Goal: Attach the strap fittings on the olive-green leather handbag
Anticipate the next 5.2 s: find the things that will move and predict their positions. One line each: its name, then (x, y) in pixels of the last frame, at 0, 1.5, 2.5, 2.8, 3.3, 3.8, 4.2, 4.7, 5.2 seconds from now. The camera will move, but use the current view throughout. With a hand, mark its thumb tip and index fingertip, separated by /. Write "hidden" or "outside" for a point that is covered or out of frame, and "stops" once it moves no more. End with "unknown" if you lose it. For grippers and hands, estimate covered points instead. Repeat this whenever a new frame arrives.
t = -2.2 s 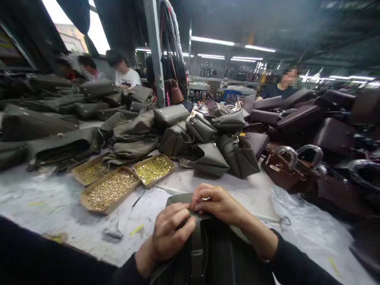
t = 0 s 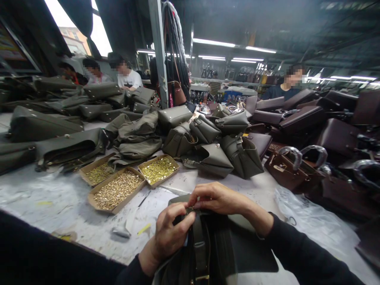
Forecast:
olive-green leather handbag: (213, 245) (207, 248) (185, 226) (204, 239) (202, 244) (166, 235) (173, 229) (177, 224) (179, 231)
left hand: (188, 219)/(195, 217) (182, 216)/(190, 214) (148, 243)/(156, 225) (188, 240)/(182, 255) (223, 221)/(222, 215) (192, 205)/(197, 203) (182, 203)/(186, 204) (183, 194)/(185, 195) (187, 192)/(184, 196)
right hand: (192, 208)/(188, 207) (185, 204)/(197, 205) (222, 223)/(214, 227) (233, 218)/(236, 231) (232, 206)/(220, 193) (196, 189)/(184, 179) (198, 189)/(189, 181) (196, 185)/(187, 185) (187, 196)/(183, 192)

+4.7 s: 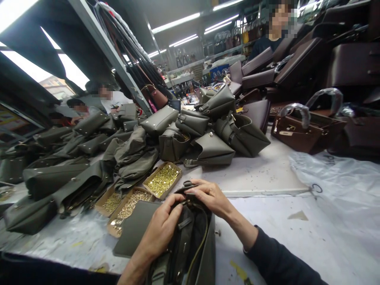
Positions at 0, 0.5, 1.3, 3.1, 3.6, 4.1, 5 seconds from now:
olive-green leather handbag: (181, 239) (185, 245) (179, 238) hidden hidden hidden (177, 248)
small gold rivet: hidden hidden hidden hidden (163, 180) (159, 177) (179, 202)
right hand: (191, 191)/(183, 193) (187, 204)/(182, 201) (188, 202)/(181, 201) (170, 179)/(166, 183) (160, 180)/(166, 180) (158, 179)/(164, 175) (181, 204)/(182, 204)

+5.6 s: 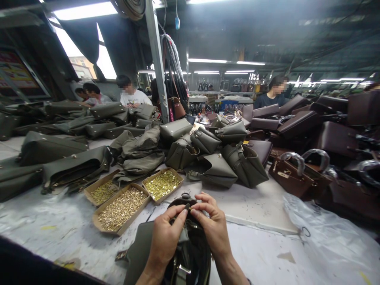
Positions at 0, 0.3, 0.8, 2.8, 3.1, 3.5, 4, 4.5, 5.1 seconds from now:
olive-green leather handbag: (181, 253) (183, 254) (183, 255) hidden (184, 224) (177, 252) (184, 251) (197, 251) (198, 245)

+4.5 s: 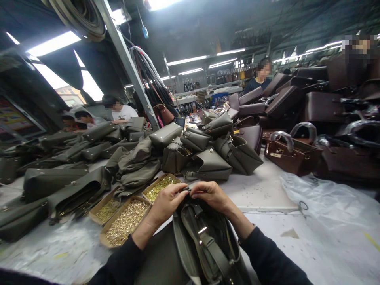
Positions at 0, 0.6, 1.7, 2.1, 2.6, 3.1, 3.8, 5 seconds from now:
olive-green leather handbag: (196, 247) (197, 241) (193, 242) (193, 240) (190, 232) (195, 241) (196, 243) (198, 243)
left hand: (186, 191)/(188, 187) (188, 186)/(190, 188) (190, 193)/(193, 191) (190, 193)/(193, 190) (190, 192)/(192, 190) (190, 194)/(194, 191) (191, 195)/(194, 192) (186, 198)/(190, 186)
right hand: (190, 194)/(190, 196) (195, 197)/(191, 200) (197, 198)/(191, 201) (195, 197)/(191, 200) (196, 198)/(198, 195) (198, 197)/(196, 193) (199, 197)/(196, 199) (196, 194)/(188, 189)

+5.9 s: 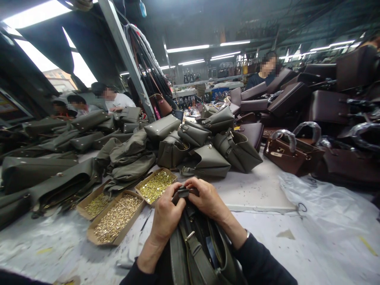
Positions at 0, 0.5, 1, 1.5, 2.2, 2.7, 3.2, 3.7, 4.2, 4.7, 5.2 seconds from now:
olive-green leather handbag: (196, 244) (196, 243) (196, 242) (194, 242) (195, 241) (195, 240) (190, 232) (190, 229) (190, 229) (190, 230) (188, 222)
left hand: (181, 197)/(183, 185) (180, 196)/(182, 186) (181, 195)/(182, 185) (184, 194)/(184, 186) (186, 193)/(183, 185) (186, 192)/(182, 185) (184, 191)/(180, 184) (183, 189)/(179, 184) (179, 190)/(178, 182) (179, 186)/(177, 180) (183, 185)/(182, 182)
right hand: (189, 195)/(184, 187) (189, 194)/(182, 187) (189, 194)/(183, 188) (185, 189)/(183, 185) (186, 187)/(184, 185) (184, 187)/(189, 191) (186, 184)/(183, 191) (185, 183)/(184, 190) (181, 188)/(183, 188) (178, 185)/(182, 187) (183, 186)/(184, 189)

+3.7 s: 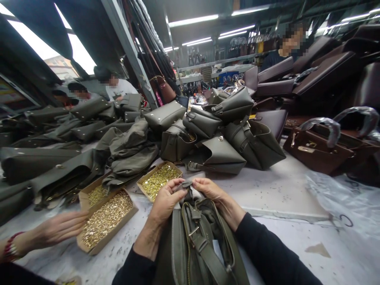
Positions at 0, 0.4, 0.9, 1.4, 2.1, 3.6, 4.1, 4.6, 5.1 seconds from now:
olive-green leather handbag: (199, 239) (199, 240) (198, 241) (196, 231) (201, 233) (199, 240) (199, 242) (199, 242) (201, 237)
left hand: (189, 191)/(185, 182) (184, 192)/(183, 181) (185, 187)/(182, 179) (189, 186)/(188, 180) (190, 184)/(186, 177) (184, 181)/(183, 181) (185, 181)/(184, 181) stops
right hand: (192, 183)/(190, 189) (187, 189)/(190, 188) (184, 186)/(188, 186) (190, 187)/(190, 189) (187, 186)/(188, 177) (183, 189)/(183, 184) (183, 187)/(184, 185) (182, 189)/(183, 183) (186, 189)/(185, 183)

